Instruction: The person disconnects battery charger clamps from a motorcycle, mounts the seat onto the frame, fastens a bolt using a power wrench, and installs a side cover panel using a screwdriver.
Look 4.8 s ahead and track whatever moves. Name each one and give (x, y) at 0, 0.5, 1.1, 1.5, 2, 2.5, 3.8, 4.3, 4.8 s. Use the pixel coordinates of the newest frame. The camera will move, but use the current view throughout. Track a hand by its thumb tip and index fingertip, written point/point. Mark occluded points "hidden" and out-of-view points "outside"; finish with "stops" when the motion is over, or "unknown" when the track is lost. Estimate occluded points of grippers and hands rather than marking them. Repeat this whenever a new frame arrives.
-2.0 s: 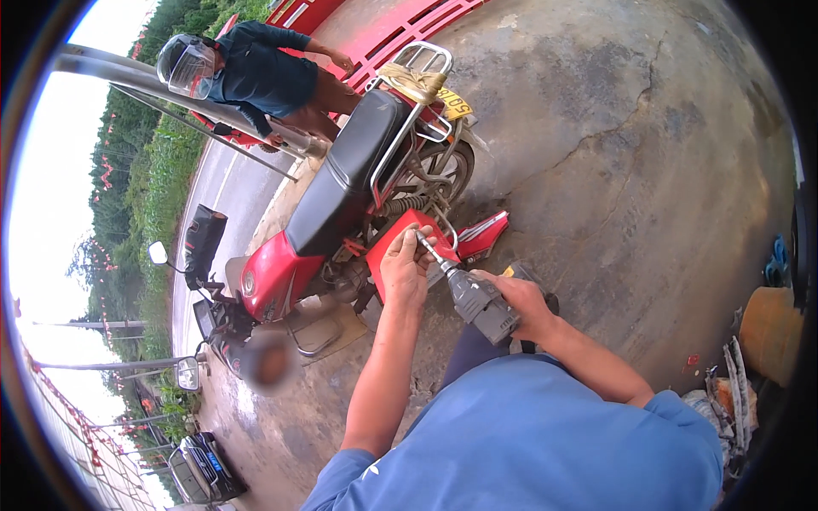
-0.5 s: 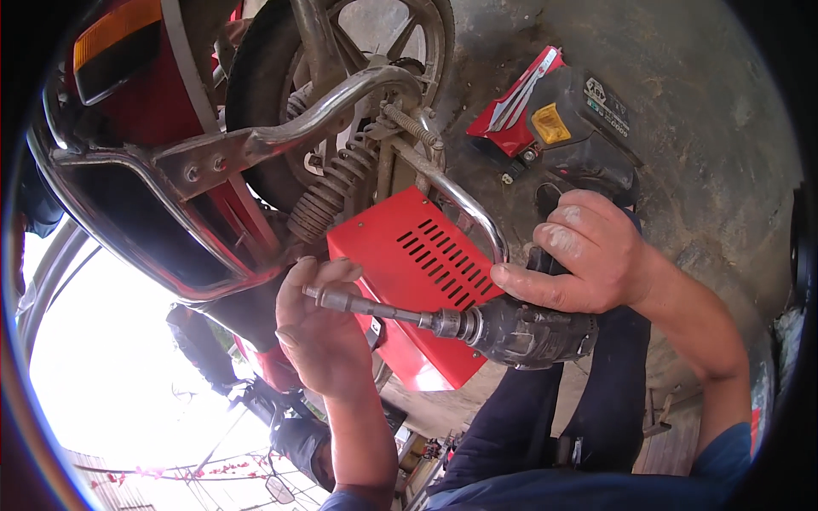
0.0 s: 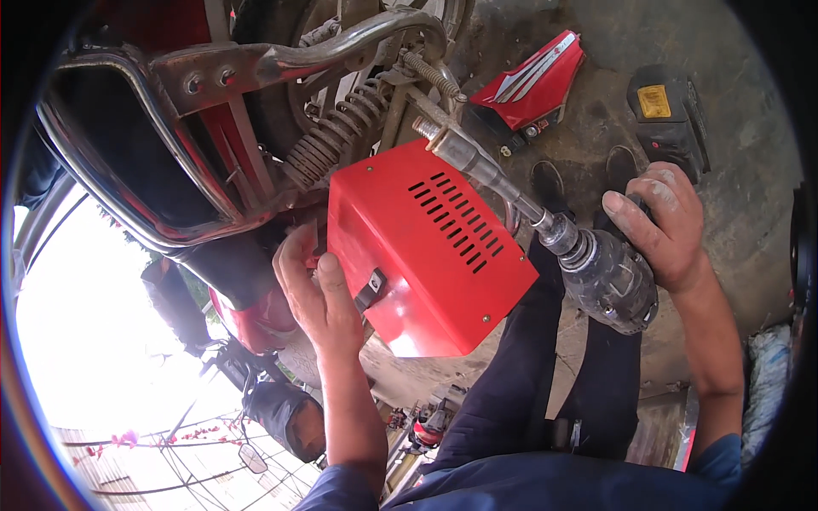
cordless power wrench: (620, 255) (557, 265) (420, 245) (392, 244) (381, 247) (379, 253) (385, 223) (363, 215) (603, 228)
metal socket extension bit: (479, 169) (397, 187) (310, 195) (288, 191) (281, 194) (283, 193) (293, 179) (296, 171) (321, 183)
red battery charger box: (424, 249) (415, 280) (404, 316) (422, 324) (428, 333) (433, 349) (415, 312) (410, 299) (402, 258)
left hand: (345, 250)/(325, 232) (386, 328)/(373, 342) (366, 331)/(357, 339) (366, 325)/(355, 334) (364, 322)/(360, 328) (364, 327)/(365, 310) (372, 323)/(367, 330) (383, 320)/(373, 328) (396, 284)/(390, 294)
right hand: (618, 223)/(600, 197) (564, 225)/(530, 209) (434, 198)/(414, 186) (409, 197)/(398, 186) (405, 202)/(382, 183) (401, 220)/(404, 206) (402, 176)/(376, 157) (391, 168)/(369, 142) (589, 187)/(598, 131)

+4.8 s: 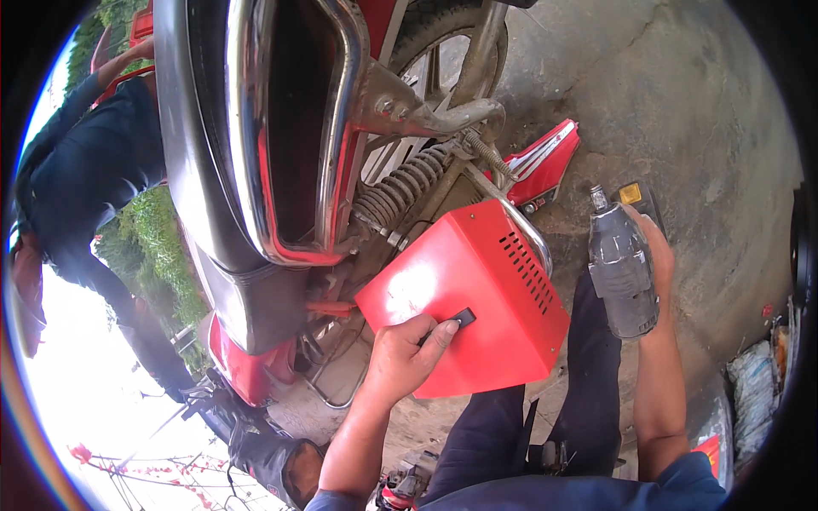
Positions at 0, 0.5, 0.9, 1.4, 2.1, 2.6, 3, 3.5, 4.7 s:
cordless power wrench: (622, 268) (657, 286) (727, 293) hidden hidden hidden hidden (141, 65) (248, 42)
metal socket extension bit: (381, 231) (441, 215) (557, 187) hidden hidden hidden hidden (165, 70) (249, 82)
red battery charger box: (463, 304) (444, 321) (444, 321) (444, 321) (444, 321) (444, 321) (444, 321) (444, 321) hidden
left hand: (451, 329)/(438, 340) (386, 210)/(383, 223) (394, 231)/(415, 245) unknown
right hand: (611, 242)/(620, 204) (646, 270)/(647, 243) (717, 295)/(717, 274) unknown

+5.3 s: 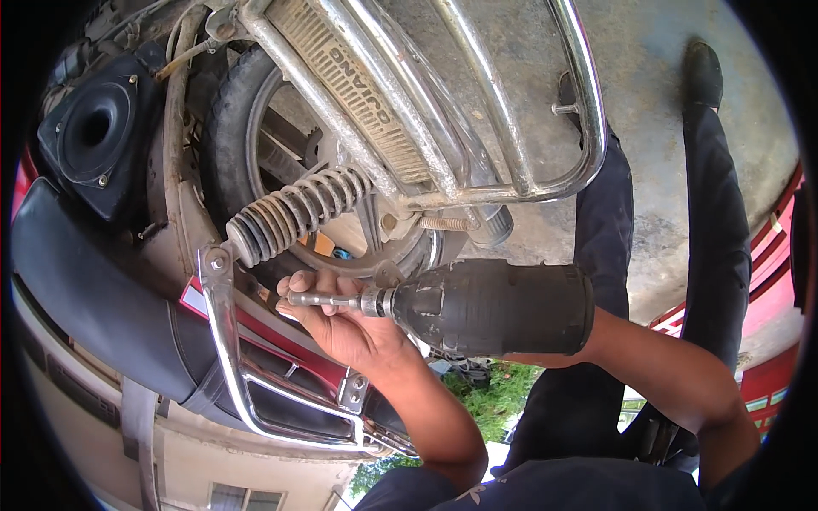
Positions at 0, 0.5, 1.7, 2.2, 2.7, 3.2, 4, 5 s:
cordless power wrench: (492, 309) (402, 291) (375, 374) (390, 351) (394, 314) (623, 338) (516, 432) (421, 321)
metal socket extension bit: (322, 300) (276, 285) (272, 308) (271, 303) (273, 299) (430, 282) (477, 425) (400, 320)
left hand: (278, 305)/(282, 286) (290, 289)/(254, 273) (273, 311)/(263, 287) (279, 309)/(271, 287) (274, 303)/(274, 290) (434, 301)/(457, 290) (509, 461)/(504, 436) (497, 355)/(498, 350)
right hand: (482, 351)/(456, 311) (409, 325)/(391, 300) (396, 366)/(394, 323) (391, 367)/(393, 315) (393, 330)/(381, 287) (587, 390)/(569, 329) (527, 433)/(498, 427) (359, 400)/(365, 396)

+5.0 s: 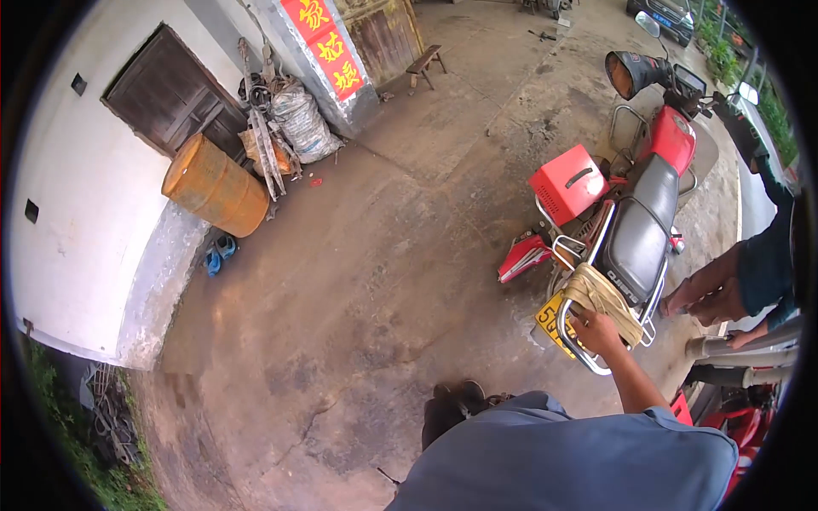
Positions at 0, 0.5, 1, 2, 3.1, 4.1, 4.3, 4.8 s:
cordless power wrench: (434, 372) (371, 340) (394, 198) (412, 194) (412, 194) hidden hidden hidden
metal socket extension bit: (408, 352) (355, 319) (379, 186) hidden hidden hidden hidden hidden
left hand: (428, 469)/(413, 471) (374, 344)/(367, 341) (397, 202)/(389, 200) (392, 223)/(386, 228) (633, 303)/(635, 262) (661, 249)/(648, 220) (650, 224)/(640, 202) unknown
right hand: (573, 319)/(581, 320) (592, 338)/(596, 339) (599, 368)/(606, 369) (576, 345)/(578, 348) (623, 480)/(629, 477) (728, 324)/(723, 321) (719, 300)/(713, 302) (689, 258)/(686, 264)

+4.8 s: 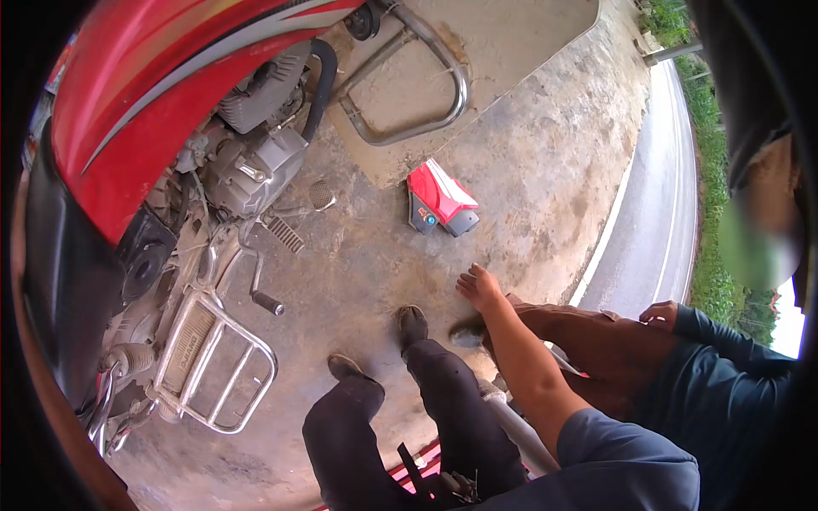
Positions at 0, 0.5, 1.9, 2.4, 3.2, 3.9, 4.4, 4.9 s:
red side cover panel: (441, 198) (450, 195) (256, 211) (199, 223) (176, 221) (164, 213) (154, 220) (150, 220)
right hand: (475, 265)/(469, 269) (491, 210)/(479, 213) (387, 203)/(387, 149) (297, 177)/(286, 139) (259, 164)/(252, 135) (236, 147)/(229, 110) (222, 156)/(218, 133) (215, 146)/(211, 128)

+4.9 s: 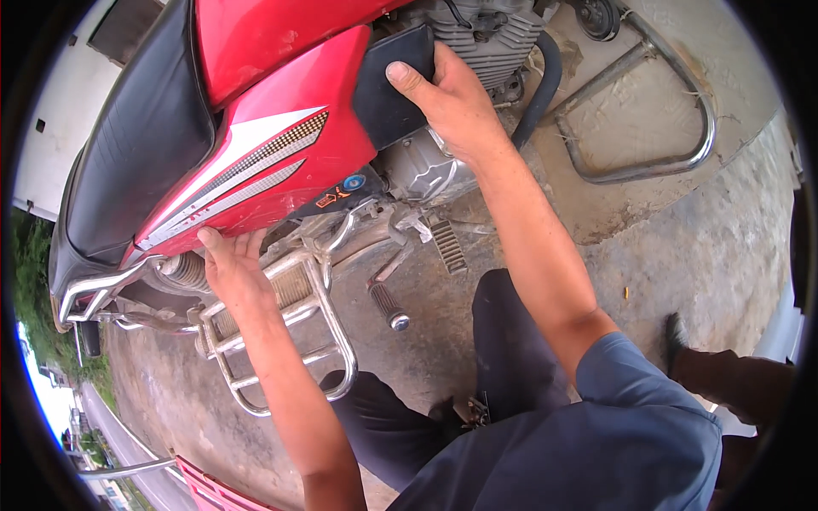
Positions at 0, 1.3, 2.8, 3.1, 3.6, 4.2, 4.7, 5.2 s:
green and yellow screwdriver: hidden hidden (760, 351) (557, 294) (419, 250) (407, 244) (392, 249) (396, 247)
left hand: (199, 229)/(217, 212) (218, 215)/(243, 203) (305, 191)/(312, 210) (304, 193)/(313, 212) (302, 196)/(309, 207) (299, 197)/(309, 213) stops
right hand: (389, 66)/(390, 56) (393, 67)/(412, 50) unknown

